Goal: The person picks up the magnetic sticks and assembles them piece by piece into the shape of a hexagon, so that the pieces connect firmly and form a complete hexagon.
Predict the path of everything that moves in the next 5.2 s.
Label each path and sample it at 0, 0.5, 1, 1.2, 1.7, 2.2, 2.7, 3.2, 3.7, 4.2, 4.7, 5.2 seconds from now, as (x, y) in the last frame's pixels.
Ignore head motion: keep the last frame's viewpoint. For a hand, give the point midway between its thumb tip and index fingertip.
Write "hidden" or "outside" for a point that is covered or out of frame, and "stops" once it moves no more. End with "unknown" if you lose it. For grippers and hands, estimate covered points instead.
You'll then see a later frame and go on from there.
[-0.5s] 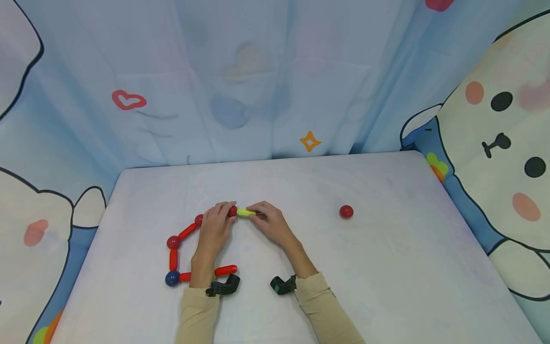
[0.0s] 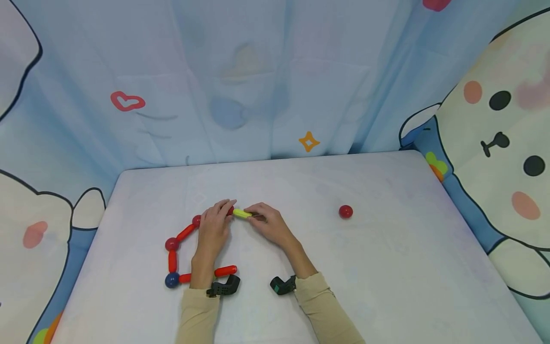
chain of magnetic sticks and balls: (185, 246) (179, 250) (177, 252) (178, 251) (189, 246) (203, 241) (220, 236) (220, 236) (220, 236) (221, 235) (226, 234) (237, 233)
yellow magnetic stick: (242, 214) (230, 213) (227, 212) (228, 212) (238, 209) (251, 204) (272, 206) (272, 205) (272, 204) (272, 205) (272, 205) (278, 222)
red magnetic ball: (345, 212) (345, 212) (345, 212) (345, 212) (345, 212) (347, 207) (307, 196) (292, 203) (287, 205) (287, 206) (287, 208) (290, 234)
left hand: (251, 208) (241, 210) (239, 209) (240, 209) (251, 206) (264, 201) (284, 202) (284, 202) (284, 202) (276, 198) (282, 257) (283, 261)
right hand: (262, 214) (264, 213) (278, 206) (300, 201) (349, 203) (353, 206) (319, 194) (304, 201) (299, 205) (299, 205) (298, 207) (300, 225)

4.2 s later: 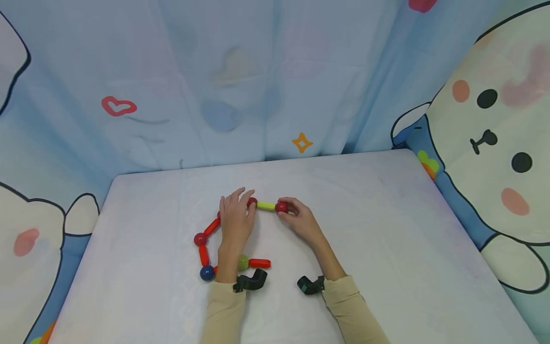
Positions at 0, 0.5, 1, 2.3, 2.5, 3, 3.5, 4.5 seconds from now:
chain of magnetic sticks and balls: (216, 237) (221, 236) (232, 235) (235, 228) (235, 228) (234, 228) (233, 227) (232, 218)
yellow magnetic stick: (266, 205) (266, 205) (272, 223) (272, 225) (273, 226) (270, 228) (266, 229) (261, 222)
red magnetic ball: (281, 207) (282, 209) (284, 235) (277, 241) (278, 242) (275, 244) (265, 245) (255, 236)
left hand: (270, 199) (276, 258) (278, 262) (268, 253) (268, 253) (265, 253) (259, 254) (251, 240)
right hand: (294, 205) (293, 208) (294, 226) (291, 226) (290, 221) (288, 237) (281, 246) (268, 235)

